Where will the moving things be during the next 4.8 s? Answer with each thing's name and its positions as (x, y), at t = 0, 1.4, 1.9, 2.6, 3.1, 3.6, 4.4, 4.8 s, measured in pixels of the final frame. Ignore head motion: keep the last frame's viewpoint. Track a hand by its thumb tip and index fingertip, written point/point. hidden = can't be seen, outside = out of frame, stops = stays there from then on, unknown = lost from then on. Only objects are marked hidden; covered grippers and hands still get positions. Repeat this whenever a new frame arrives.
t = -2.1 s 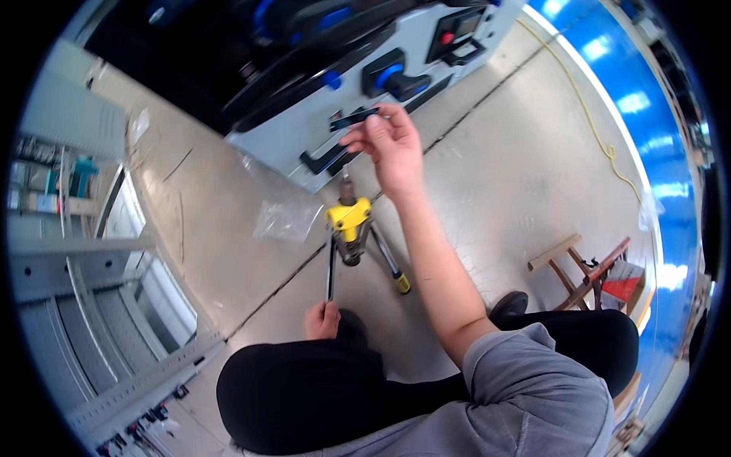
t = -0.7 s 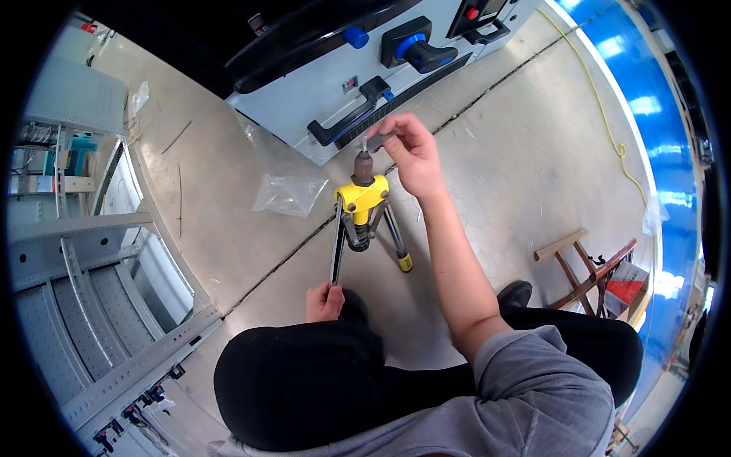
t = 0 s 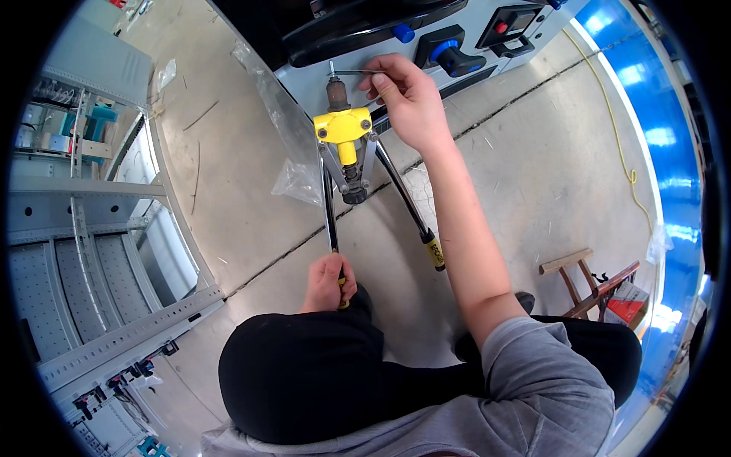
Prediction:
yellow two-handled rivet gun: (345, 137) (373, 124) (375, 116) (370, 103) (457, 109) (428, 173) (369, 117) (366, 131)
small dark blue nameplate: (356, 72) (333, 73) stops
left hand: (332, 254)/(345, 274) (303, 271)/(311, 298) (275, 282)/(283, 321) (285, 265)/(281, 312) (413, 291)/(427, 357) (462, 280)/(452, 317) (332, 269)/(311, 312) (368, 304)/(339, 332)
right hand: (377, 79)/(367, 70) (611, 203)/(589, 152) (668, 146)/(650, 140) (638, 112)/(619, 112) (648, 314)/(616, 318) (593, 397)/(551, 389) (671, 147)/(657, 150) (632, 311)/(611, 310)

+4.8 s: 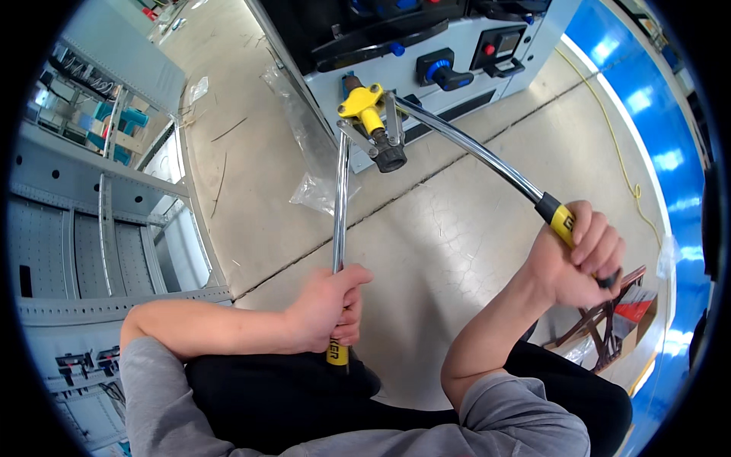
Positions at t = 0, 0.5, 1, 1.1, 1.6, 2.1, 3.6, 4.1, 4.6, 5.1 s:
yellow two-handled rivet gun: (368, 113) (376, 111) (391, 116) (393, 114) (391, 118) (387, 112) (396, 114) (390, 104) (399, 108) (387, 102)
left hand: (368, 274)/(339, 299) (388, 276)/(359, 296) (316, 235)/(291, 259) (312, 240)/(286, 262) (319, 237)/(300, 260) (374, 253)/(362, 277) (355, 243)/(331, 263) (398, 269)/(372, 296) (387, 277)/(359, 289) (411, 288)/(390, 316)
right hand: (628, 266)/(605, 270) (638, 224)/(621, 233) (607, 129)/(601, 143) (605, 122)/(601, 136) (586, 110)/(583, 122) (607, 199)/(595, 210) (539, 193)/(534, 200) (664, 131)/(658, 162) (517, 109)/(521, 120) (454, 86)/(488, 93)

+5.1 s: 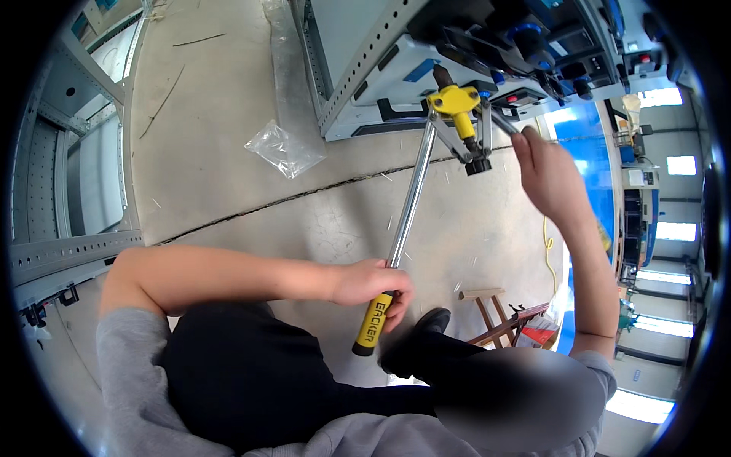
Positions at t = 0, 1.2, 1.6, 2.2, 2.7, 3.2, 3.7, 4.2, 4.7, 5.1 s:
yellow two-handled rivet gun: (459, 112) (442, 117) (451, 112) (454, 111) (459, 118) (462, 115) (470, 122) (480, 117) (446, 187) (443, 199)
left hand: (409, 289)/(382, 312) (329, 225)/(310, 239) (325, 272)/(305, 278) (280, 250)/(256, 251) (285, 296)/(266, 293) (350, 305)/(340, 317) (395, 316)/(367, 352) (518, 331)/(505, 377) (468, 371)/(446, 398) (301, 235)/(294, 237)
right hand: (516, 135)/(528, 151) (507, 149)/(522, 158) (570, 173)/(586, 179) (580, 171)/(590, 173) (542, 228)/(554, 220) (553, 178)/(562, 175) (568, 228)/(560, 258) (535, 306)/(511, 359) (546, 314)/(547, 344) (518, 274)/(524, 269)

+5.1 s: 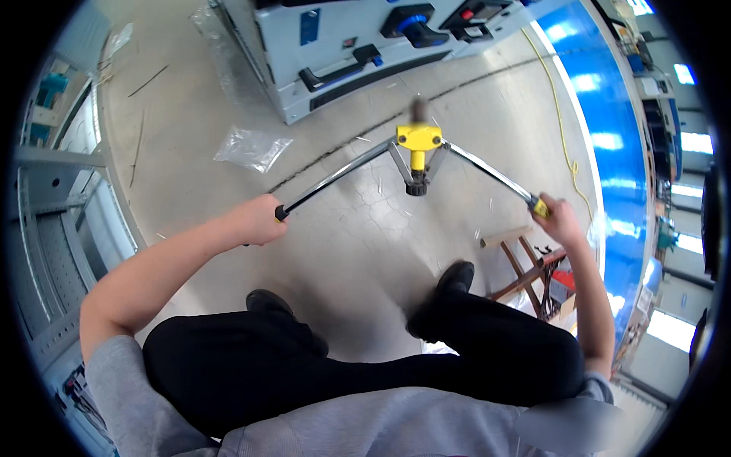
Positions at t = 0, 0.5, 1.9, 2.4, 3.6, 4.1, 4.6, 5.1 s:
yellow two-handled rivet gun: (418, 149) (449, 200) (324, 214) (303, 206) (304, 199) stops
small dark blue nameplate: (310, 26) (310, 26) (310, 26) (307, 23) (277, 31) (297, 27) (332, 21) (355, 2)
left hand: (280, 229)/(276, 232) (277, 192)/(277, 190) (278, 104)/(237, 83) (312, 30)/(232, 1) (275, 50)/(223, 32) (306, 50)/(248, 47) (337, 44)/(316, 41) (343, 16)/(339, 15)
right hand: (534, 213)/(541, 206) (531, 221)/(541, 226) (406, 234)/(413, 232) (400, 225)/(403, 223) (400, 215)/(405, 218) stops

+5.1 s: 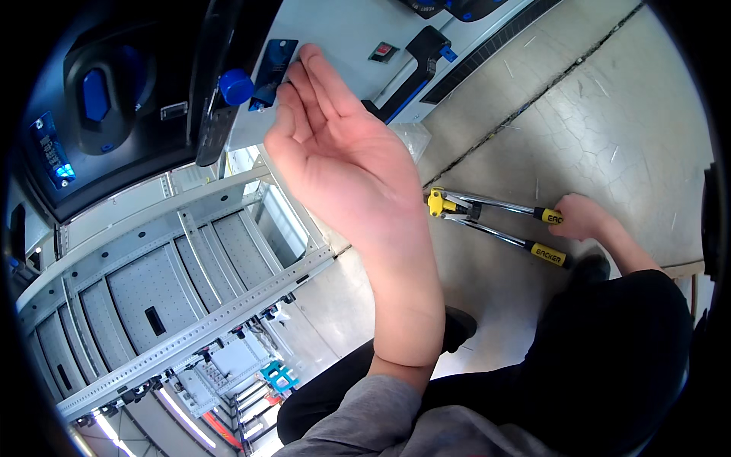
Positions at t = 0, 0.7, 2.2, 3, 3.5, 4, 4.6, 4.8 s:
yellow two-handled rivet gun: (447, 206) (453, 209) (437, 225) (437, 225) (437, 225) (437, 225) (452, 203) (452, 204)
small dark blue nameplate: (272, 74) (275, 72) (296, 86) (282, 70) (277, 74) stops
small silver blind rivet: hidden hidden (475, 131) (333, 45) (303, 46) (313, 41) stops
left hand: (278, 103)/(297, 76) (275, 98)/(292, 73) (358, 136)/(286, 128) (278, 165)/(283, 84) (276, 169)/(285, 89) (450, 185)/(448, 185) (536, 226)/(540, 250) (528, 242)/(533, 260)
right hand: (559, 228)/(567, 230) (570, 213)/(574, 206) (480, 148)/(471, 133) (335, 61)/(328, 47) (324, 53)/(315, 45) (320, 51)/(308, 30) (528, 217)/(535, 202) (540, 218)/(549, 209)

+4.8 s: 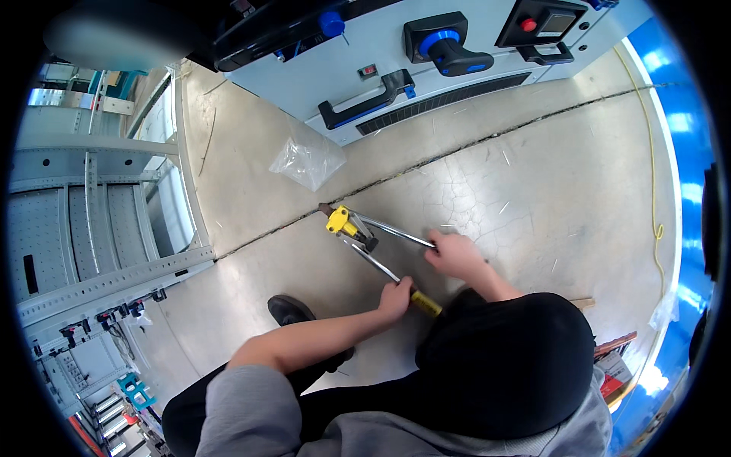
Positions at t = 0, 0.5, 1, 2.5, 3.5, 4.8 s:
yellow two-handled rivet gun: (348, 227) (393, 148) (407, 137) (383, 97) (389, 76) (373, 83)
left hand: (412, 273)/(414, 291) (270, 264)/(248, 283) (287, 275)/(270, 297) (288, 270)/(266, 291) (292, 340)/(253, 341) (282, 277)/(248, 272)
right hand: (429, 250)/(437, 244) (551, 203)/(576, 207) (567, 181)/(594, 195) (567, 144)/(600, 163) (609, 178)/(634, 191) (624, 121)/(638, 113)

